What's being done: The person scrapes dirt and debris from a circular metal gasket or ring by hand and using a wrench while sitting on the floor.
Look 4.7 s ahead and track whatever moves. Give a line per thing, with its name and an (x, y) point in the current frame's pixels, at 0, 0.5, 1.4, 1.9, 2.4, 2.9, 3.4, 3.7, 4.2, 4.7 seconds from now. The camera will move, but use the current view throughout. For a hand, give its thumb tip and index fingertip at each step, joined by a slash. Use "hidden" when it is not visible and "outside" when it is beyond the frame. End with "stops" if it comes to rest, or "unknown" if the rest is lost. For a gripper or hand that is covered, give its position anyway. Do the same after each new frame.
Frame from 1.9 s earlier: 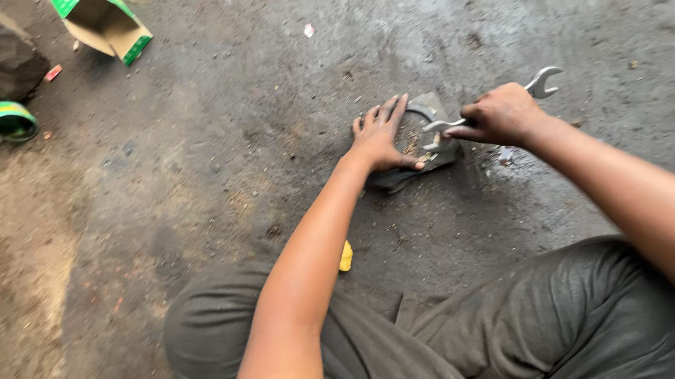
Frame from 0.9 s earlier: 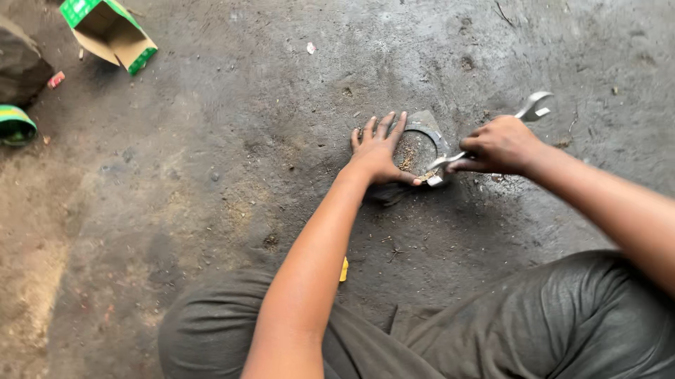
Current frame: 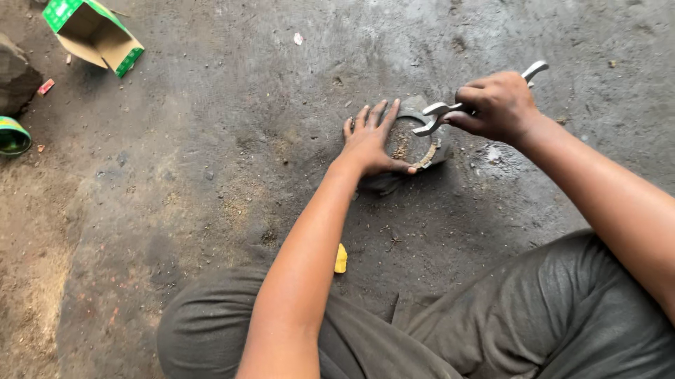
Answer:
silver double open-ended wrench: (485, 98) (558, 107) (533, 178) (504, 162) (508, 138) (501, 126) (486, 162) (480, 164) (493, 125) (491, 172)
toothed metal ring: (411, 141) (409, 130) (410, 161) (410, 142) (407, 135) (410, 136) (408, 136) (409, 136) (410, 132) (409, 141)
left hand: (411, 176)/(396, 97) (419, 159)/(389, 92) (409, 197)/(383, 166) (430, 170)/(395, 112) (420, 170)/(393, 100) stops
right hand: (445, 121)/(471, 107) (513, 97)/(536, 119) (493, 174)/(510, 174) (475, 156)/(483, 154) (474, 131)/(480, 132) (477, 118)/(480, 124) (457, 151)/(466, 154) (458, 151)/(460, 150) (480, 124)/(478, 137) (467, 148)/(469, 154)

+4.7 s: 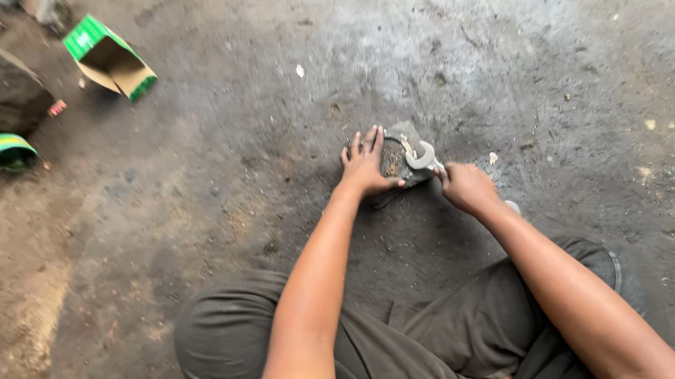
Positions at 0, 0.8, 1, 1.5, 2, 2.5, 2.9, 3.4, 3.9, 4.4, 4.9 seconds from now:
silver double open-ended wrench: (464, 184) (474, 168) (478, 162) (464, 172) (464, 148) (476, 146) (453, 174) (450, 181) (465, 155) (465, 160) (478, 148)
left hand: (403, 188)/(379, 126) (406, 184)/(379, 122) (408, 182)/(378, 122) (409, 184)/(379, 124) (408, 180)/(376, 120) (407, 177)/(377, 118) (408, 181)/(375, 120) (401, 191)/(369, 128) (400, 191)/(360, 132) (413, 185)/(384, 120) (413, 173)/(367, 123)
right hand: (443, 163)/(445, 169) (447, 156)/(456, 165) (451, 144)/(459, 160) (440, 154)/(447, 157) (450, 146)/(445, 147) (458, 136)/(462, 149) (437, 160)/(436, 160) (424, 159)/(431, 169) (460, 132)/(451, 148) (449, 152)/(456, 164) (456, 138)/(461, 146)

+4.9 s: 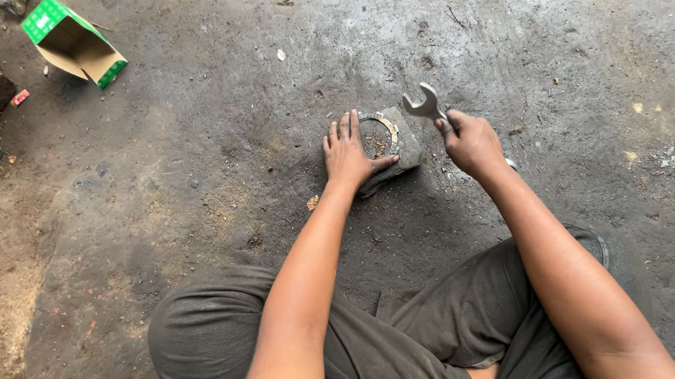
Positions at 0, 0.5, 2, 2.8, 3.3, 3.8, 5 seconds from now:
silver double open-ended wrench: (464, 136) (442, 158) (451, 138) (449, 147) (446, 155) (458, 155) (452, 156)
right hand: (442, 125)/(446, 133) (421, 147)/(425, 147) (432, 120)/(436, 129) (428, 137)/(427, 132) (418, 143)/(424, 147) (436, 131)/(439, 141) (428, 135)/(431, 136)

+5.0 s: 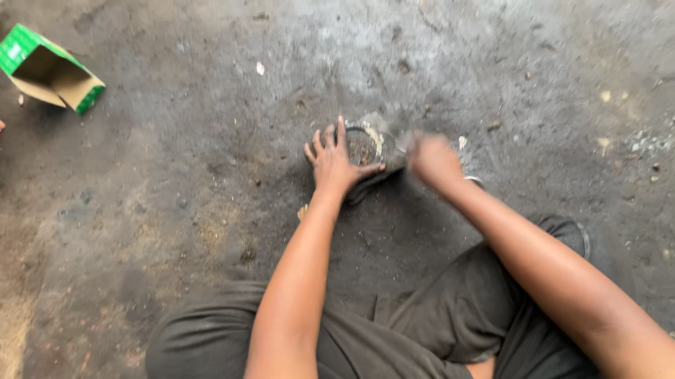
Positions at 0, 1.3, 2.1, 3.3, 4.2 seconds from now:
silver double open-ended wrench: (435, 162) (459, 180) (468, 219) (435, 178) (438, 173)
toothed metal ring: (360, 146) (369, 165) (383, 184) (362, 162) (363, 158)
left hand: (383, 172)/(335, 118) (383, 179)/(330, 129) (394, 229)/(348, 174) (381, 181)/(327, 134) (377, 187)/(337, 135)
right hand: (410, 144)/(414, 144) (450, 175)/(442, 159) (462, 206)/(458, 204) (428, 176)/(427, 179) (435, 172)/(432, 171)

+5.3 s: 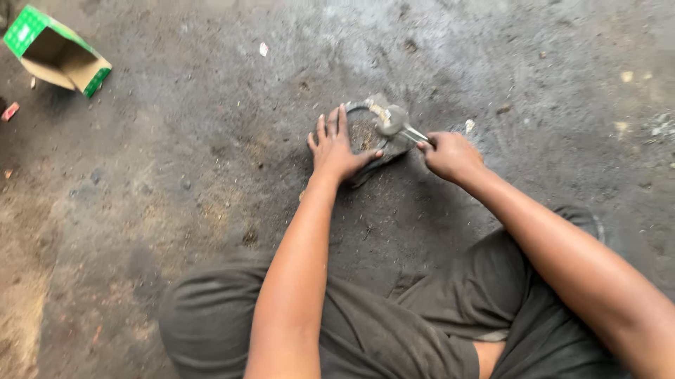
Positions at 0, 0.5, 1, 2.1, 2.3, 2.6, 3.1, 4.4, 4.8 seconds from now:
silver double open-ended wrench: (432, 146) (444, 134) (441, 148) (430, 162) (467, 110) (451, 105) (440, 150) (455, 112) (486, 100)
right hand: (425, 146)/(427, 152) (435, 129)/(433, 141) (427, 143)/(425, 140) (416, 157)/(428, 166) (440, 119)/(444, 132) (425, 119)/(437, 136) (416, 149)/(431, 154) (445, 105)/(434, 115) (476, 89)/(477, 104)

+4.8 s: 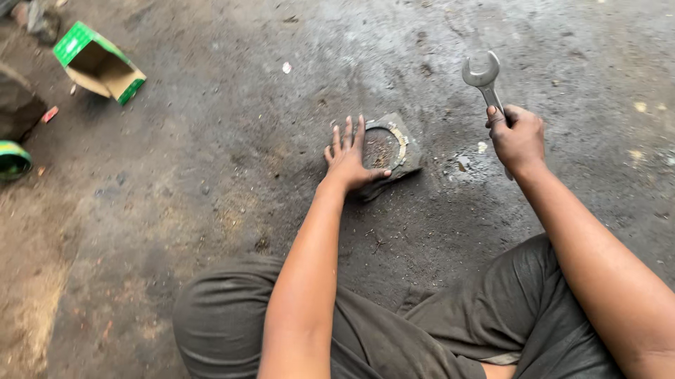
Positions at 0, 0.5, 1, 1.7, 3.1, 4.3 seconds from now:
silver double open-ended wrench: (499, 118) (464, 140) (458, 121) (453, 141) (455, 160) (469, 145)
toothed metal ring: (381, 147) (385, 145) (381, 142) (387, 144) (393, 150) (396, 154)
left hand: (390, 176)/(358, 116) (395, 177)/(368, 119) (381, 167)/(356, 121) (385, 171)/(363, 120) (385, 163)/(368, 119) (399, 184)/(388, 132)
right hand: (489, 107)/(490, 122) (446, 140)/(451, 140) (434, 125)/(436, 143) (430, 140)/(437, 150) (449, 156)/(449, 157) (455, 141)/(464, 151)

